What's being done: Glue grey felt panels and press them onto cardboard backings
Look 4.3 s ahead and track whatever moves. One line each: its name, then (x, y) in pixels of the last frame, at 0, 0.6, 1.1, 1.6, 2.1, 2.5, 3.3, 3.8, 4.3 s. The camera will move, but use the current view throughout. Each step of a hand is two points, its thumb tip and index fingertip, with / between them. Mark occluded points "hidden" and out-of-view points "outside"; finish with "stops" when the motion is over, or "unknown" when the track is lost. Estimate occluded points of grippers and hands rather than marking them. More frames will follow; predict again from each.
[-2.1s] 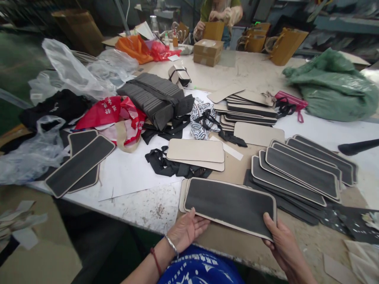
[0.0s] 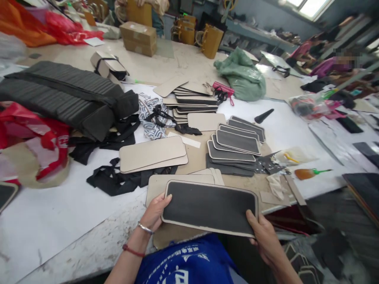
grey felt panel on cardboard backing: (210, 207) (192, 195) (188, 196) (217, 169) (240, 145) (238, 141) (251, 136) (257, 126) (251, 132)
stack of felt-covered cardboard panels: (237, 140) (237, 140) (237, 140) (237, 140) (237, 140) (237, 140) (245, 134) (248, 133) (244, 137)
left hand: (174, 197)/(177, 191) (163, 197)/(165, 193) (161, 197)/(157, 194) (199, 161)/(194, 158) (223, 140)/(221, 141) (223, 136)/(219, 135) (255, 129)/(245, 128) (252, 119)/(245, 118) (243, 129)/(236, 127)
right hand: (245, 211)/(244, 215) (187, 205)/(188, 186) (220, 187)/(221, 184) (248, 165)/(247, 165) (259, 148)/(259, 148) (257, 146)/(257, 147) (264, 147)/(259, 150) (275, 135)/(272, 137) (260, 126)/(261, 124)

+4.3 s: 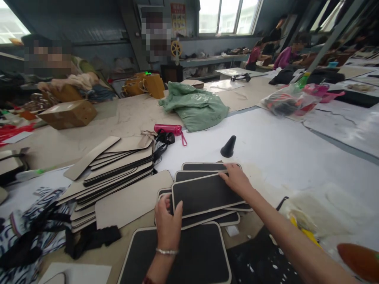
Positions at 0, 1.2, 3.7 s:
grey felt panel on cardboard backing: (207, 193) (211, 208) (139, 235)
stack of felt-covered cardboard panels: (206, 197) (215, 212) (180, 193)
left hand: (184, 203)/(175, 198) (206, 221)/(202, 224) outside/(59, 243)
right hand: (221, 172)/(224, 166) (203, 208)/(204, 194) (156, 226)/(164, 212)

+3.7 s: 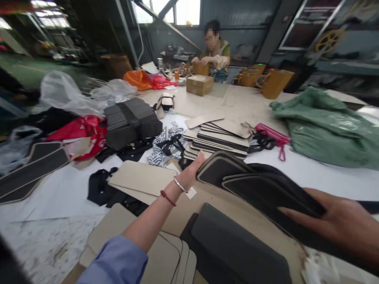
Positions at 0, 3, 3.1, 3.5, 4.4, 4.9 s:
grey felt panel on cardboard backing: (278, 204) (12, 177) outside outside (2, 176) outside
stack of felt-covered cardboard panels: (269, 197) (12, 177) outside outside (2, 175) outside
left hand: (203, 152)/(215, 163) outside outside outside outside outside

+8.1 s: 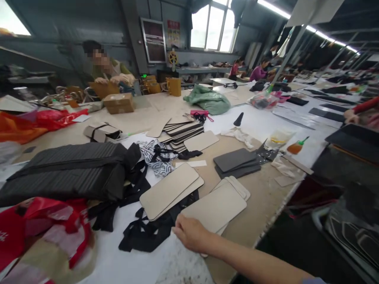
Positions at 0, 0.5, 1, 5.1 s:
stack of beige cardboard backings: (213, 210) (220, 206) (220, 210) hidden
yellow-handled glue brush: (275, 142) (275, 142) (275, 142) (286, 138)
right hand: (175, 230)/(176, 229) (245, 185)/(243, 183) (236, 190)/(236, 189) (289, 135)/(286, 137)

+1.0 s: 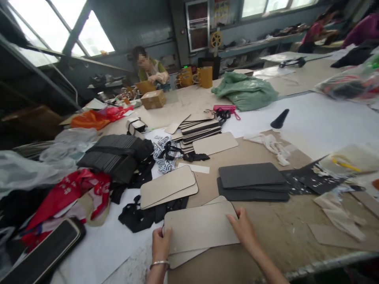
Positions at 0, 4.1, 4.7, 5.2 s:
stack of beige cardboard backings: (200, 229) hidden hidden (147, 258)
stack of grey felt panels: (253, 182) (248, 185) (255, 194) (257, 192)
yellow-handled glue brush: (348, 166) (371, 162) (369, 171) (367, 180)
left hand: (171, 226)/(168, 229) (249, 168)/(242, 165) (251, 181)/(244, 175) (243, 215)/(243, 203)
right hand: (230, 215)/(233, 213) (376, 159)/(369, 161) unknown

